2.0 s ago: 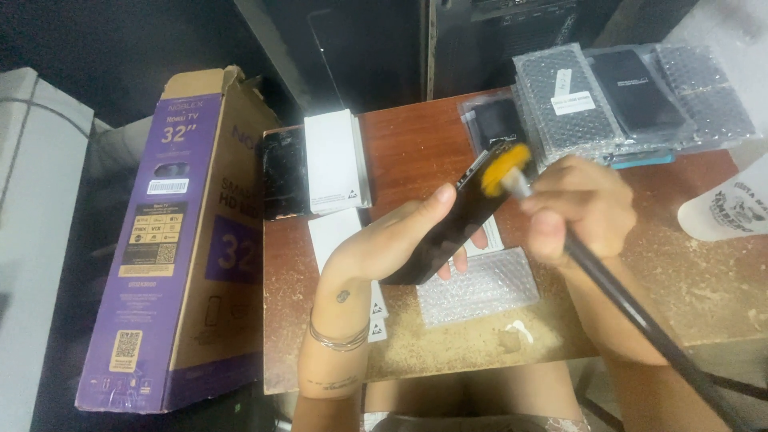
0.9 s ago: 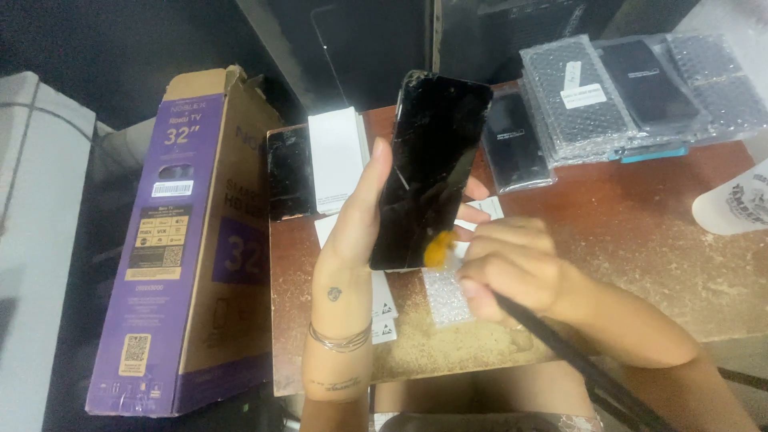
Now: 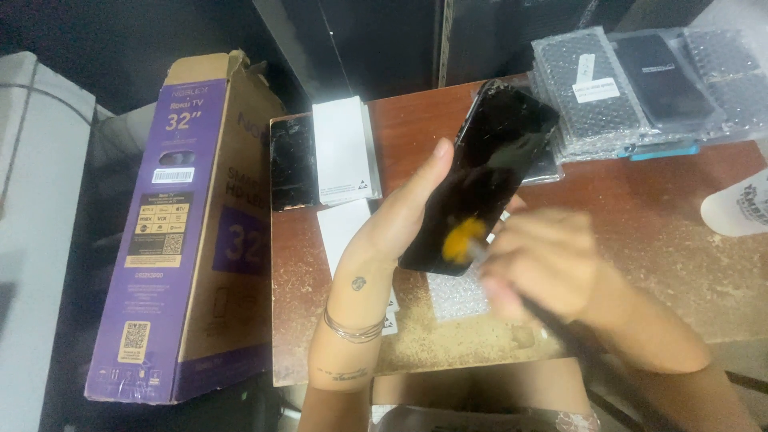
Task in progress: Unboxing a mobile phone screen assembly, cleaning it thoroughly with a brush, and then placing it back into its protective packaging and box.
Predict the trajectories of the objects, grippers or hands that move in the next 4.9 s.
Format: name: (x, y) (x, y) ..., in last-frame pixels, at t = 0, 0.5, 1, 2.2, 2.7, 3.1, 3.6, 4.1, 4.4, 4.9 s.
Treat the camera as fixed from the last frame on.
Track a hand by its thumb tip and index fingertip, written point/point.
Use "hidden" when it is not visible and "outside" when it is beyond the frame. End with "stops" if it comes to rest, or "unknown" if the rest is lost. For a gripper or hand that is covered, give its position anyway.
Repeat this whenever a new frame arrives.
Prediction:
black phone screen: (482, 175) (502, 175) (493, 165) (491, 162) (515, 200) (512, 198) (524, 208) (533, 183) (547, 186) (528, 198)
brush with yellow bristles: (564, 336) (572, 323) (598, 278) (668, 285) hidden hidden hidden hidden hidden hidden
left hand: (449, 144)/(505, 168) (470, 146)/(509, 169) (458, 134)/(533, 183) (435, 135)/(544, 155) (485, 162)/(567, 186) (488, 161)/(559, 198) (508, 171)/(562, 219) (496, 160)/(551, 174) (507, 172)/(539, 247) (495, 173)/(560, 212)
right hand: (505, 261)/(499, 271) (492, 263)/(489, 258) (494, 250)/(496, 259) (520, 249)/(525, 260) (657, 171)/(645, 180) (615, 190)/(607, 194) (619, 197)/(611, 195) (555, 238)/(558, 240) (571, 236)/(561, 238) (652, 193)/(642, 192)

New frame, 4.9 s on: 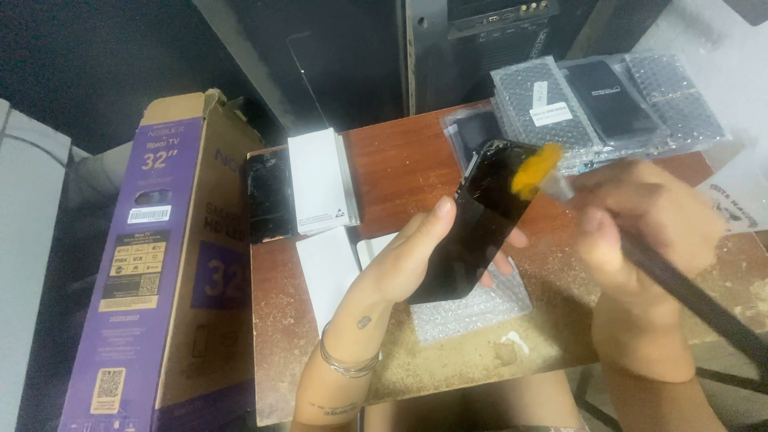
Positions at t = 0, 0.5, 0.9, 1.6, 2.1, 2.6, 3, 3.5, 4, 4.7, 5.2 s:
black phone screen: (482, 221) (460, 213) (293, 167) (289, 230) (270, 279) (332, 288) (368, 273) (472, 271) (484, 289) hidden hidden
brush with yellow bristles: (654, 270) (618, 267) (514, 212) (570, 252) stops
bubble wrap pouch: (473, 307) (473, 307) (473, 307) (476, 306) (470, 291) (468, 309) (475, 308) (476, 304) (483, 289) (289, 245) (276, 271)
white screen box: (377, 248) (377, 248) (377, 248) (377, 248) (377, 248) (377, 248) (377, 248) (377, 248) (377, 248) (386, 263) (449, 222)
left hand: (448, 199)/(515, 232) (424, 188)/(503, 207) (254, 188)/(328, 132) (311, 290)/(313, 179) (320, 347)/(312, 180) (341, 400)/(355, 204) (380, 365)/(380, 199) (472, 373)/(474, 217) (475, 394)/(484, 288) (295, 232)/(284, 225) (280, 248)/(274, 240)
right hand: (581, 213)/(578, 211) (538, 228)/(538, 215) (520, 243)/(571, 247) (502, 343)/(510, 259) (507, 325)/(487, 232) (472, 349)/(472, 227) (478, 348)/(468, 240) (476, 358)/(472, 244) (469, 330)/(489, 232) (409, 295)/(419, 189) (451, 240)/(484, 185)

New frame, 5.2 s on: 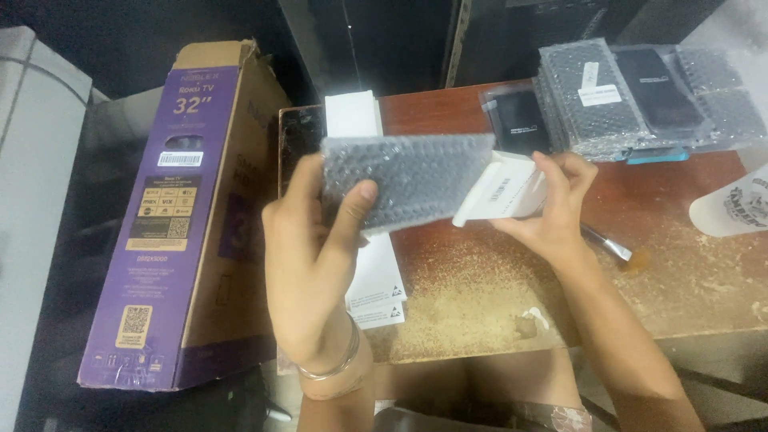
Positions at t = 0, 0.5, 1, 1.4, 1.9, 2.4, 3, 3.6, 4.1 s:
bubble wrap pouch: (406, 182) (419, 188) (438, 192) hidden hidden hidden hidden hidden hidden
white screen box: (504, 188) (526, 196) (517, 200) (540, 183) (582, 190) (596, 202) (618, 204) (580, 207) (574, 192)
left hand: (366, 181)/(355, 175) (382, 187)/(368, 171) (407, 185)/(393, 172) (553, 206)/(522, 118) (577, 216)/(566, 174) (578, 219)/(583, 192) (570, 225)/(580, 213) (540, 216)/(549, 206) (546, 200)/(551, 194)
right hand: (490, 213)/(537, 157) (499, 214)/(555, 162) (495, 218)/(542, 161) (507, 212)/(561, 159) (537, 203)/(602, 168) (526, 220)/(621, 182) (536, 216)/(631, 194) (515, 203)/(604, 197) (513, 185)/(598, 180)

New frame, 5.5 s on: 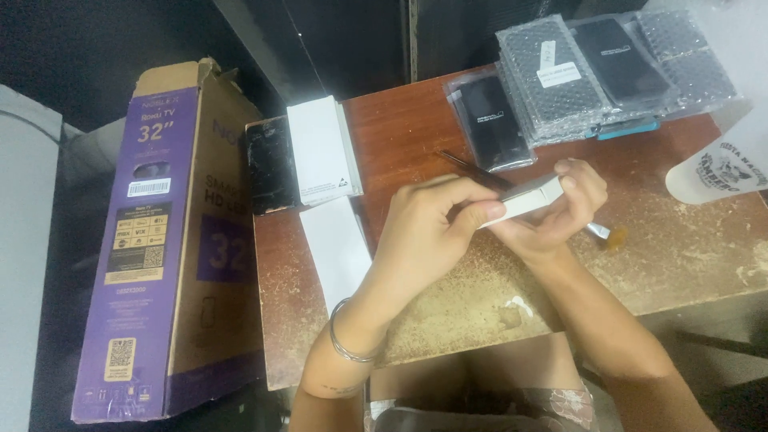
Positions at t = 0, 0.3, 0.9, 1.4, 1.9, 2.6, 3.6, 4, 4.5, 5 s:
white screen box: (522, 202) (492, 199) (471, 190) (409, 157) (311, 140) (376, 189) (462, 135) (312, 136) (320, 146) (320, 146)
white screen box: (336, 250) (336, 250) (336, 250) (336, 250) (336, 250) (336, 250) (336, 250) (330, 262) (328, 297) (425, 209)
left hand: (504, 208)/(501, 205) (476, 199)/(473, 201) (278, 224)/(301, 210) outside outside (360, 177)/(395, 96) (455, 272)/(417, 206) (379, 299)/(293, 264) (355, 356)/(279, 313) (397, 277)/(333, 212)
right hand: (485, 193)/(567, 178) (459, 192)/(532, 172) (439, 234)/(478, 169) (421, 168)/(423, 150) (326, 139)/(328, 123) (376, 219)/(373, 119) (506, 121)/(423, 92) (320, 94)/(325, 107) (362, 167)/(369, 161) (488, 186)/(478, 170)

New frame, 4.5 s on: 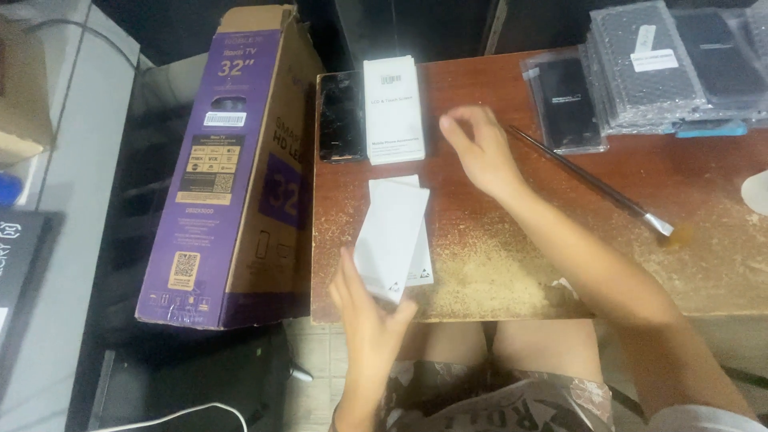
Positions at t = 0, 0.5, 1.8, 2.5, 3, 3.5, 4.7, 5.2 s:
white screen box: (391, 240) (509, 169) (503, 133) (504, 139) (537, 136) (544, 138) (545, 136) (556, 142)
left hand: (408, 299)/(344, 246) (469, 227)/(427, 150) (436, 132)/(424, 109) (436, 135)/(430, 117) (467, 147)/(464, 125) (495, 160)/(476, 123) (466, 148)/(466, 141) (492, 158)/(492, 146)
right hand: (446, 120)/(447, 119) (568, 157)/(559, 141) (562, 153)/(563, 127) (560, 158)/(557, 140) (594, 131)/(586, 120) (602, 128)/(586, 123) (577, 147)/(613, 125) (576, 144)/(609, 124)

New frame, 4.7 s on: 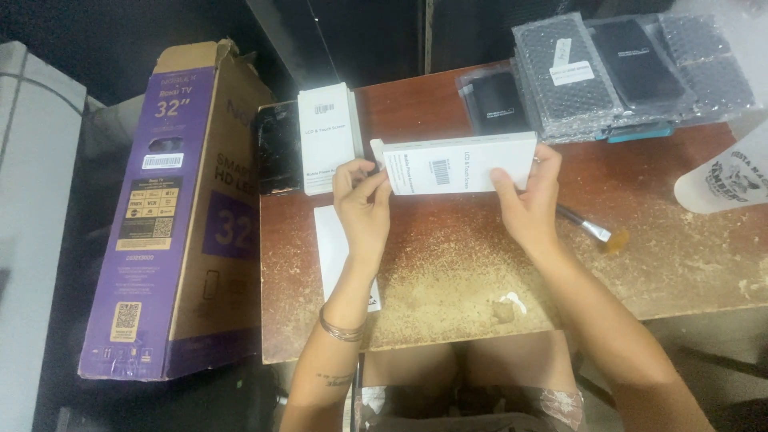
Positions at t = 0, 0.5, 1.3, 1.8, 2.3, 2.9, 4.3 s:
white screen box: (456, 166) (464, 172) (474, 247) (459, 260) stops
bubble wrap pouch: hidden hidden (374, 107) (412, 114) (398, 78) (419, 97) (475, 269)
silver-backed phone screen: hidden hidden (374, 110) (410, 113) (396, 81) (414, 101) (478, 153)
left hand: (391, 178)/(390, 172) (412, 189)/(411, 177) (298, 155)/(303, 159) (298, 112)/(308, 110) (288, 112)/(294, 98) (329, 126)/(339, 82) (461, 181)/(492, 154)
right hand: (496, 170)/(527, 146) (494, 167)/(524, 145) (494, 196)/(499, 173) (532, 95)/(536, 71) (514, 85)/(517, 81) (516, 101)/(536, 77) (519, 89)/(536, 54)

